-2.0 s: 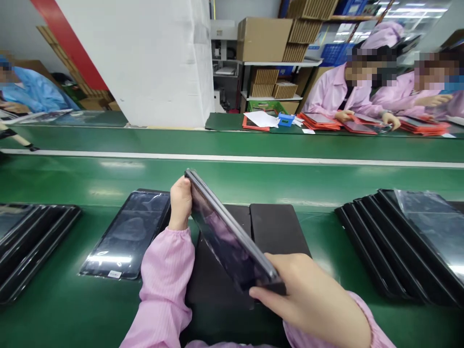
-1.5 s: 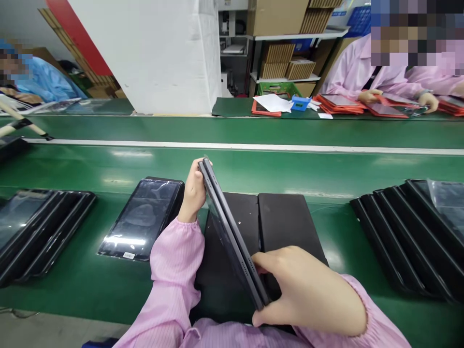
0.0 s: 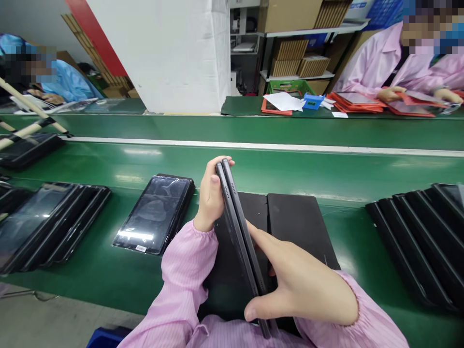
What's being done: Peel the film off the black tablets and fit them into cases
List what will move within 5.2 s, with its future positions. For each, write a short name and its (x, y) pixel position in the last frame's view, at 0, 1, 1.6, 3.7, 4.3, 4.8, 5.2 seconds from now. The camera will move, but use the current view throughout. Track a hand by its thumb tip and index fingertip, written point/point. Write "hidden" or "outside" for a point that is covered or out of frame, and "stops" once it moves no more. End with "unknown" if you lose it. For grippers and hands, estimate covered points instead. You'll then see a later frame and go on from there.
grey-backed tablet in clear film: (249, 244) (261, 243) (271, 237) (249, 254) (258, 246) (261, 236) (256, 246)
grey-backed tablet in clear film: (240, 246) (251, 247) (260, 239) (237, 257) (246, 248) (249, 240) (244, 249)
left hand: (211, 176)/(230, 159) (233, 198)/(248, 167) (253, 199)/(258, 164) (198, 174)/(219, 192) (207, 174)/(231, 186) (211, 169)/(233, 183) (204, 172)/(229, 186)
right hand: (245, 316)/(234, 214) (249, 262)/(238, 236) (264, 250)/(258, 209) unknown

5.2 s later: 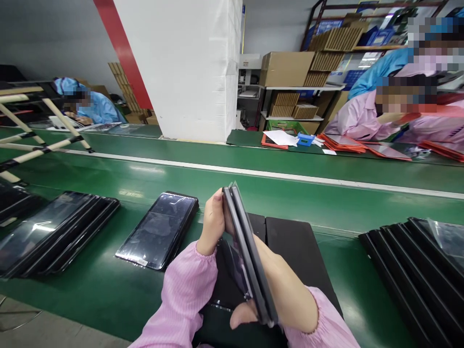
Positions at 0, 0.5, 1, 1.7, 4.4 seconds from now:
grey-backed tablet in clear film: (254, 254) (259, 268) (270, 270) (269, 278) (270, 240)
grey-backed tablet in clear film: (244, 257) (248, 271) (258, 273) (255, 280) hidden
left hand: (217, 192)/(233, 205) (221, 200)/(242, 206) (229, 209)/(247, 205) (233, 203)/(252, 206) (240, 257)/(252, 247)
right hand: (221, 323)/(238, 219) (226, 331)/(241, 223) (242, 342)/(243, 231) (254, 329)/(244, 231) (286, 246)/(283, 228)

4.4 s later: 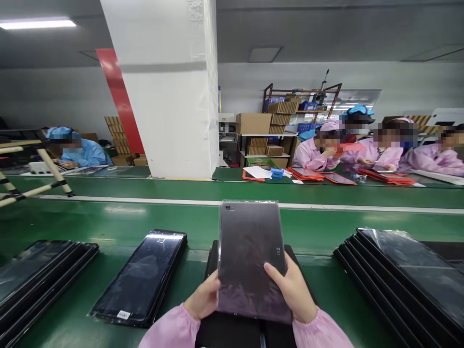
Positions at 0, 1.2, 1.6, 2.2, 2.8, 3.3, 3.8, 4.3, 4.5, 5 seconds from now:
grey-backed tablet in clear film: (252, 259) (248, 266) (244, 264) (238, 261) (311, 266) (289, 291) (292, 291) (293, 295) (293, 294) (289, 295)
left hand: (227, 279)/(238, 270) (233, 296)/(232, 280) unknown
right hand: (263, 260)/(262, 247) (215, 294)/(203, 301) (223, 276)/(223, 282) (256, 282)/(258, 274) (330, 292)/(332, 287) (297, 340)/(271, 312) (287, 330)/(262, 309) outside/(258, 345) outside outside

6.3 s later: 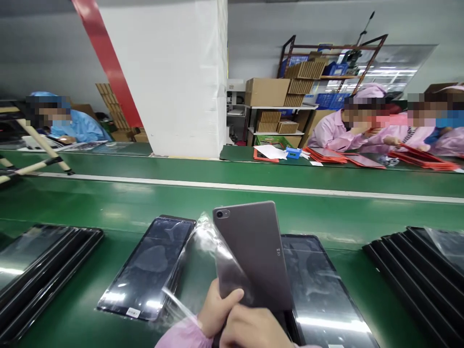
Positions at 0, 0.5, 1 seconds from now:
left hand: (241, 287)/(237, 279) (242, 289)/(244, 272) (233, 287)/(228, 279)
right hand: (225, 332)/(223, 344) (223, 340)/outside outside

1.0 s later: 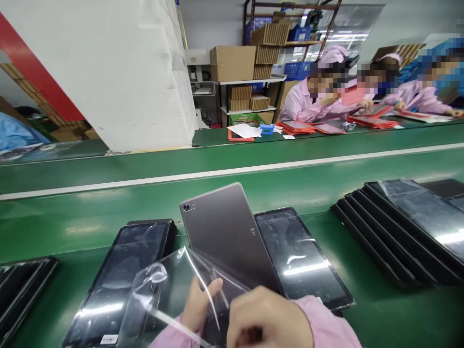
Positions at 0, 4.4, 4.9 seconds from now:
grey-backed tablet in clear film: (301, 257) outside outside
grey-backed tablet in clear film: (228, 246) outside outside
right hand: (227, 346)/outside outside outside

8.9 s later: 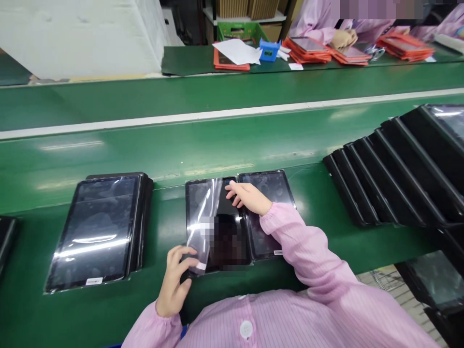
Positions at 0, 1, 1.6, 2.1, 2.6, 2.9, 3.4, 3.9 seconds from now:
clear screen film with white label: (207, 224) (228, 228) (248, 224) (243, 227) (227, 234) (222, 241) (201, 254) (213, 225)
left hand: (191, 273)/(199, 270) (206, 268)/(187, 235) (209, 276)/(186, 234) (207, 276)/(188, 234) (195, 261)/(189, 237) (189, 246)/(188, 239) (188, 246)/(195, 233) (192, 243)/(193, 221)
right hand: (227, 181)/(224, 192) (230, 182)/(238, 183) (235, 178)/(246, 179) (233, 176)/(246, 180) (242, 199)/(245, 205) (237, 224)/(230, 229) (219, 269)/(226, 276) (292, 210)/(294, 213)

